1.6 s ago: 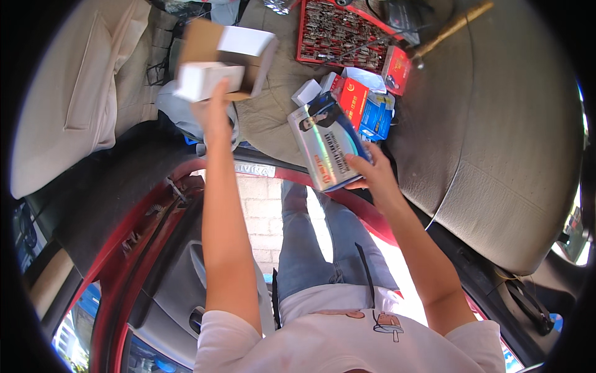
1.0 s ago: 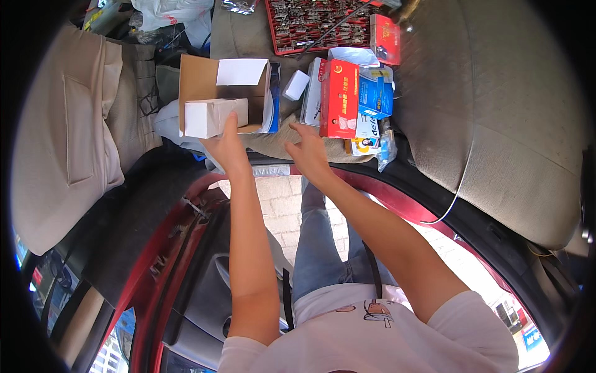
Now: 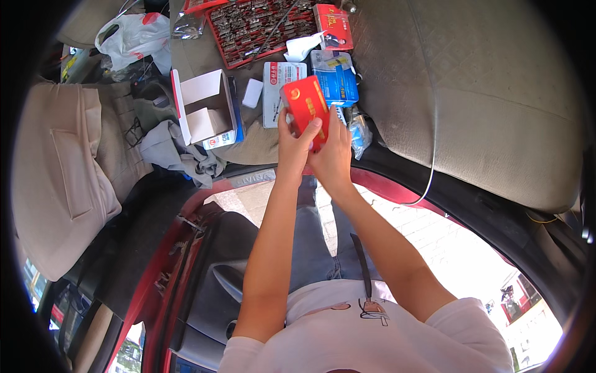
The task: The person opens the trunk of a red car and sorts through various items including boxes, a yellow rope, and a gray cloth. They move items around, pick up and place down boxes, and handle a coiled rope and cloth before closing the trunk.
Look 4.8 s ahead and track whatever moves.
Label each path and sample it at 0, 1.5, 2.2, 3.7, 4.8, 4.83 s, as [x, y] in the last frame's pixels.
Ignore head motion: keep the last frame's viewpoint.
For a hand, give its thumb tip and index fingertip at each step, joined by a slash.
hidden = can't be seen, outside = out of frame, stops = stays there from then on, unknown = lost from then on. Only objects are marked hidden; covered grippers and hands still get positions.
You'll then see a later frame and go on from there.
orange-red box with gold lettering: [306, 112] [276, 171] [277, 170] [302, 164] [307, 188] [306, 188]
red box with a man's portrait: [333, 27] [333, 27] [333, 27] [279, 144] [276, 165] [275, 166]
blue lock package: [335, 79] [331, 36] [246, 32] [252, 40] stops
white paper slip: [303, 46] [303, 46] [316, 42] [278, 182] hidden hidden
yellow and white tin: [341, 117] [341, 117] [341, 117] [327, 120] [348, 141] [343, 139]
left hand: [309, 126]/[287, 113] [279, 166]/[263, 153] [278, 169]/[263, 158] [270, 150]/[259, 139] [277, 160]/[263, 152] [276, 161]/[263, 154]
right hand: [302, 146]/[334, 108] [349, 48]/[352, 52] [278, 42]/[291, 42] [315, 150]/[324, 128] [348, 162]/[368, 134] [341, 159]/[361, 132]

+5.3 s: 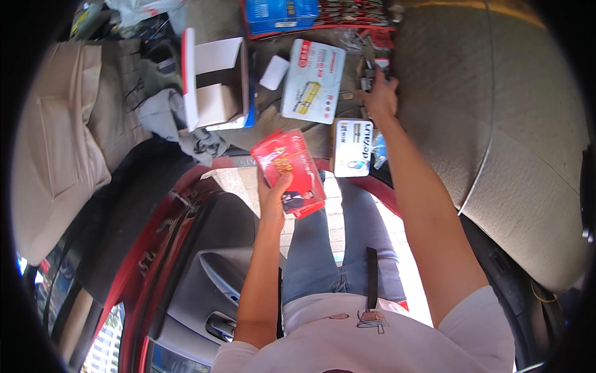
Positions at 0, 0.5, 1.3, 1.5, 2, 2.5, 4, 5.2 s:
open red and white cardboard box: [214, 80] [214, 80] [214, 80] [214, 80] [214, 80] [219, 73] [228, 68] [228, 68]
orange-red box with gold lettering: [265, 149] [281, 140] [282, 245] [273, 243] [271, 216] [275, 212] [289, 213] [293, 227]
red box with a man's portrait: [290, 173] [304, 177] [242, 214] [235, 211] [228, 185] [236, 177] [246, 178] [253, 190]
lock cylinder with bunch of keys: [371, 76] [371, 80] [251, 109] [215, 111] [218, 78] [231, 73] [309, 89] [369, 158]
left hand: [289, 174]/[273, 156] [302, 182]/[282, 159] [236, 223]/[238, 202] [226, 218]/[229, 196] [220, 195]/[222, 176] [228, 185]/[229, 166] [229, 189]/[241, 172] [235, 198]/[247, 179]
right hand: [364, 93]/[381, 69] [372, 93]/[379, 77] [238, 115]/[234, 97] [213, 132]/[220, 94] [224, 104]/[215, 89] [239, 88]/[227, 64] [311, 23]/[298, 54] [448, 87]/[325, 60]

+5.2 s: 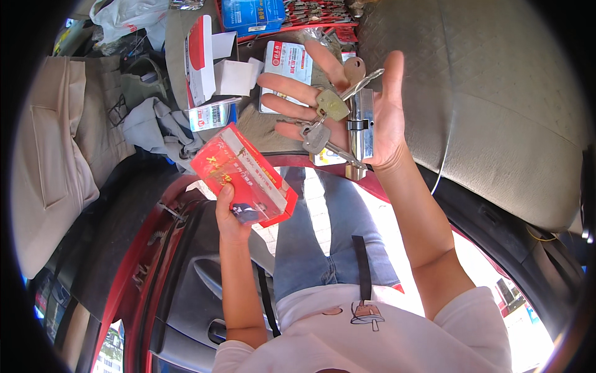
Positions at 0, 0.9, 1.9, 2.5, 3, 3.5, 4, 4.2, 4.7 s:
open red and white cardboard box: [214, 63] [214, 63] [200, 79] [187, 82] [199, 50] stops
orange-red box with gold lettering: [283, 211] [288, 203] [200, 138] [203, 130] [204, 129] [209, 116] [210, 122] [224, 124] [239, 142]
red box with a man's portrait: [242, 174] [266, 160] [224, 176] [224, 167] [225, 165] [228, 151] [231, 158] [243, 160] [257, 177]
lock cylinder with bunch of keys: [346, 123] [386, 113] [256, 70] [196, 70] [217, 69] [231, 46] [221, 48] stops
left hand: [225, 186]/[234, 169] [262, 164]/[254, 150] [215, 189]/[215, 165] [214, 179]/[217, 158] [217, 176]/[219, 154] [214, 160]/[218, 143] [220, 168]/[219, 150] [230, 170]/[232, 154] [245, 186]/[248, 170]
right hand: [403, 51]/[301, 41] [453, 67]/[373, 27] [214, 87]/[220, 81] [195, 84]/[198, 82] [206, 34]/[199, 27] [241, 45]/[235, 36] [276, 18]/[273, 9] [329, 40]/[344, 38] [334, 43]/[337, 42]

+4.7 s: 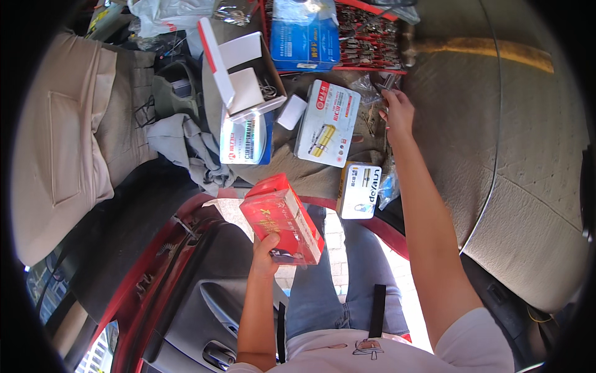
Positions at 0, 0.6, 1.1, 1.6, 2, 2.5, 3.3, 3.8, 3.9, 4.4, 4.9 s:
orange-red box with gold lettering: [268, 186] [255, 192] [261, 187] [268, 182] [270, 186] [259, 195] [259, 192] [261, 193] [258, 188] [271, 185] [313, 235]
red box with a man's portrait: [282, 225] [269, 232] [276, 228] [285, 224] [287, 228] [274, 237] [271, 234] [272, 233] [270, 229] [280, 225] [308, 197]
blue lock package: [304, 35] [304, 35] [304, 35] [304, 35] [304, 35] [313, 34] [330, 121] [333, 120] [334, 110] [384, 110] [384, 110]
yellow and white tin: [359, 191] [359, 191] [359, 191] [359, 191] [359, 191] [359, 191] [359, 191] [359, 191] [359, 191] [358, 184] [375, 200]
small metal lock part: [388, 84] [272, 70] [268, 78] hidden hidden hidden hidden hidden hidden hidden hidden
left hand: [269, 234]/[273, 214] [261, 243]/[261, 220] unknown
right hand: [379, 91]/[382, 89] [284, 85]/[287, 73] [278, 73]/[276, 67] [370, 11]/[367, 16] [377, 21]/[372, 21] [324, 48]/[324, 59] [340, 138]/[337, 135] [344, 125]/[336, 122] [344, 118]/[340, 115] [344, 199]/[386, 180] [362, 226]/[398, 196]

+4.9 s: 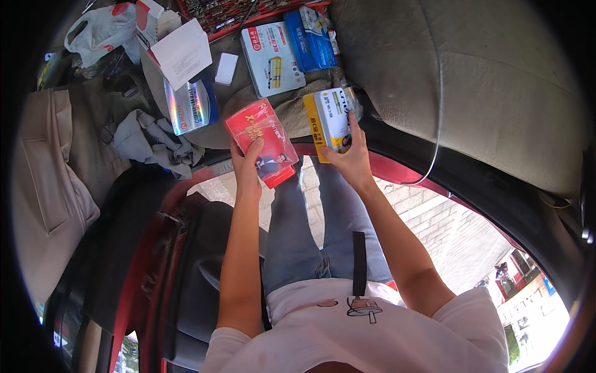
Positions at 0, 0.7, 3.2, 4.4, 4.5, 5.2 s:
orange-red box with gold lettering: [278, 176] [236, 110] [236, 125] stops
red box with a man's portrait: [262, 140] [265, 103] [253, 109] stops
yellow and white tin: [330, 123] [319, 133] [191, 156] [215, 153] [213, 153] [242, 142]
clear plastic bag with blue item: [354, 103] [354, 103] [290, 123] hidden hidden [276, 56]
left hand: [257, 138]/[241, 127] [261, 110]/[232, 121] [117, 198]/[128, 130] [184, 170]/[217, 115] [184, 170]/[215, 116] [223, 168]/[259, 118]
right hand: [321, 150]/[352, 112] [315, 167]/[345, 121] [278, 136]/[286, 107] [250, 186]/[247, 94] [249, 188]/[246, 94] [248, 191]/[239, 128]

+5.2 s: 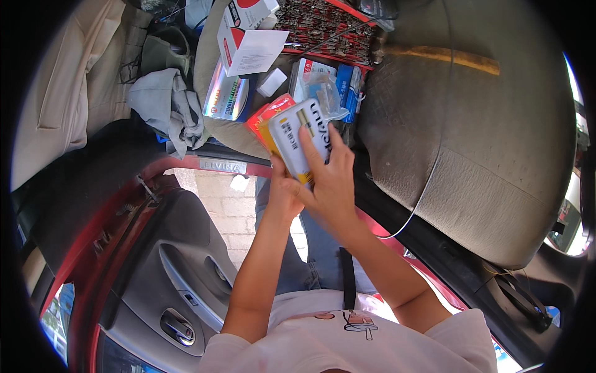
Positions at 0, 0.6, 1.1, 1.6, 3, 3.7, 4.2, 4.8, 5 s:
blue lock package: [348, 91] [348, 91] [348, 91] [348, 91] [367, 72] [378, 48] [324, 27] stops
yellow and white tin: [298, 142] [340, 152] [355, 135] [358, 126] [379, 31] [379, 37] [379, 42] [372, 49] [372, 49]
clear plastic bag with blue item: [322, 91] [322, 91] [322, 91] [322, 91] [319, 68] [320, 72] [312, 67] [332, 75] [309, 77]
flat white tin with lock picture: [312, 76] [312, 76] [312, 76] [312, 76] [312, 76] [312, 76] [312, 76] [344, 97] [336, 88]
left hand: [268, 153]/[305, 131] [323, 151]/[334, 139] [355, 125]/[338, 110] [350, 99]/[336, 90] [339, 82]/[321, 61] [330, 90]/[300, 60] [329, 85]/[297, 66] [341, 94]/[323, 75] [324, 94]/[303, 74]
right hand: [285, 181]/[305, 130] [345, 165]/[356, 118] [337, 163]/[360, 117] [377, 132]/[363, 136] [382, 83]/[378, 85] [404, 66]/[397, 64] [364, 43]/[362, 42] [345, 101]/[356, 88] [329, 103]/[347, 83]

